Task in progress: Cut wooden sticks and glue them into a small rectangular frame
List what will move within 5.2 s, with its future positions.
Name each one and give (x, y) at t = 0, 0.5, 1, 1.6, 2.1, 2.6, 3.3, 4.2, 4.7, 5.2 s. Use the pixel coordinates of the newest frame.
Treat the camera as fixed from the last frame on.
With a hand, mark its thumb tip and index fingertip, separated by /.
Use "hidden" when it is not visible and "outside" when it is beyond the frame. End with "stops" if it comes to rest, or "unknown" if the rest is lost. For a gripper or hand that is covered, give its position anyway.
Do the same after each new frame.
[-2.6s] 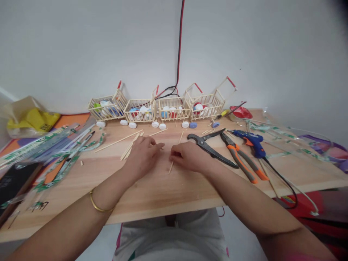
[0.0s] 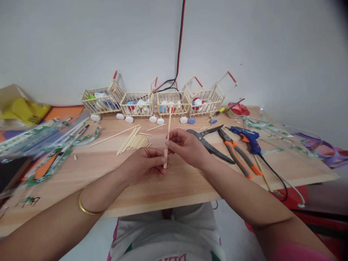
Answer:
long wooden stick: (168, 138) (162, 141) (161, 128) (169, 128) (183, 148) (171, 156) (161, 148) (172, 124) (171, 124) (170, 131)
short wooden stick: (165, 159) (164, 156) (161, 155) (161, 149) hidden hidden hidden (165, 143) (164, 146) (163, 152)
left hand: (169, 160)/(167, 163) (165, 156)/(163, 159) (162, 155)/(163, 156) (160, 154)/(163, 154) (160, 158)/(162, 160) (156, 159)/(158, 161) (158, 154)/(161, 152) (161, 151)/(162, 153) (161, 154)/(162, 153) (148, 146)/(150, 133)
right hand: (165, 144)/(168, 141) (162, 157)/(164, 136) (160, 160)/(158, 151) (161, 159)/(163, 148) (164, 157)/(165, 159) (159, 161)/(161, 159) (160, 156)/(162, 155) (161, 145)/(165, 152) (161, 147)/(166, 153) (162, 149)/(168, 153)

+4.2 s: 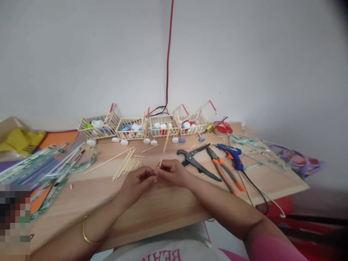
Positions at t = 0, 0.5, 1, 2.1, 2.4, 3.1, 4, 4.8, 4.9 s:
long wooden stick: (165, 149) (163, 149) (162, 156) (159, 163) (167, 167) (163, 168) (174, 168) stops
short wooden stick: (159, 166) (159, 169) (158, 176) hidden hidden (166, 184) (145, 193) stops
bunch of medium wooden sticks: (123, 165) (123, 165) (123, 165) (120, 156) (120, 154) (120, 156) (117, 161) stops
left hand: (156, 177)/(156, 177) (155, 179)/(156, 179) (143, 169)/(145, 156) (121, 149)/(123, 147) (131, 174)/(126, 165) (133, 171)/(131, 160) (135, 181)/(130, 187) (136, 178)/(132, 182) (135, 180)/(130, 185)
right hand: (155, 172)/(159, 177) (155, 174)/(160, 178) (156, 175)/(162, 177) (168, 176)/(173, 177) (173, 178)/(178, 180) (163, 178)/(173, 186) (179, 180)/(187, 187) stops

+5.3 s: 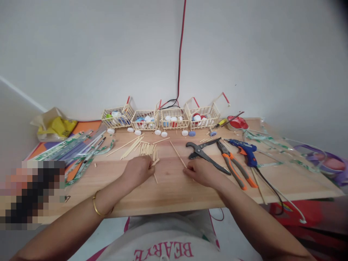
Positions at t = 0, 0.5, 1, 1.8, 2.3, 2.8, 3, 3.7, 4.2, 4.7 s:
long wooden stick: (181, 159) (181, 159) (179, 148) stops
left hand: (150, 167)/(148, 169) (157, 153)/(151, 156) (158, 160)/(161, 151) (143, 144)/(147, 142) (143, 142)/(146, 141) (143, 144)/(146, 142) (143, 144)/(146, 142) (138, 144)/(143, 138) stops
right hand: (186, 169)/(193, 176) (186, 168)/(193, 175) (170, 163)/(174, 151) (152, 161)/(152, 147) (153, 162)/(149, 145) (154, 162)/(150, 147) stops

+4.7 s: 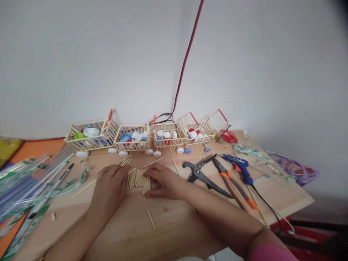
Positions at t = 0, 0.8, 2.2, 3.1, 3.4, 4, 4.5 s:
bunch of short cut wooden sticks: (139, 181) (138, 182) (143, 180) (145, 182) (149, 182) stops
left hand: (125, 174)/(130, 167) (122, 174)/(128, 166) (133, 182)/(136, 176) (134, 182)/(140, 173) (143, 191)/(149, 184) (140, 188)/(146, 184) (140, 188)/(146, 182)
right hand: (146, 199)/(142, 178) (148, 197)/(143, 173) (145, 198)/(140, 173) (158, 182)/(152, 177) (156, 181)/(154, 183) (157, 178)/(152, 181) (158, 177)/(149, 182)

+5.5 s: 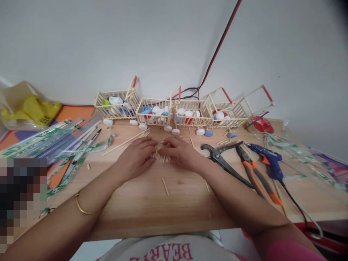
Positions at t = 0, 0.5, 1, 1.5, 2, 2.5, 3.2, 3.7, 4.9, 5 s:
bunch of short cut wooden sticks: (161, 156) (161, 156) (162, 155) (159, 155) (159, 156) (159, 155) (157, 155) (155, 154) (150, 153) (150, 153)
left hand: (153, 158)/(159, 153) (151, 157)/(157, 154) (151, 157)/(153, 156) (148, 151)/(151, 151) (149, 152)/(153, 151) (149, 152)/(153, 150) (148, 150)/(152, 151) (146, 150)/(149, 151) (139, 151)/(142, 146) (140, 152)/(143, 147)
right hand: (171, 153)/(159, 154) (168, 153)/(156, 152) (171, 154)/(162, 155) (168, 155)/(158, 153) (167, 154)/(155, 150) (167, 154)/(157, 151) (165, 156)/(151, 151) (164, 156)/(153, 153) (156, 163)/(155, 157) (156, 163)/(155, 156)

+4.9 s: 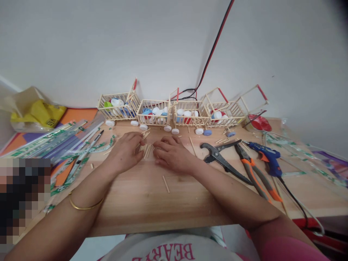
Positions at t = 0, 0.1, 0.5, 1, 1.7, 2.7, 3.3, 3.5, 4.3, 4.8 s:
long wooden stick: (195, 154) (195, 154) (195, 154) (195, 154) (195, 154) (195, 154) (195, 154) (195, 154) (195, 154) (201, 162)
bunch of short cut wooden sticks: (151, 152) (150, 152) (150, 149) (149, 149) (150, 147) (162, 151) (152, 149) (153, 150) (142, 139) (141, 148)
medium thin wooden stick: hidden hidden hidden hidden hidden (170, 138) (170, 136) (171, 137) (176, 139) (186, 143)
left hand: (140, 151)/(143, 146) (141, 151)/(144, 146) (144, 153)/(147, 147) (140, 148)/(140, 145) (140, 150)/(138, 152) (144, 150)/(141, 153) (158, 162)/(153, 142) (158, 161)/(152, 141) (148, 150)/(156, 146) (163, 178)/(167, 180)
right hand: (156, 162)/(155, 156) (156, 161)/(156, 155) (155, 165)/(150, 153) (156, 165)/(154, 154) (156, 164)/(156, 154) (185, 148)/(178, 139) (160, 153)/(159, 150) (161, 144)/(161, 144) (179, 139)/(181, 138) (198, 171)/(205, 174)

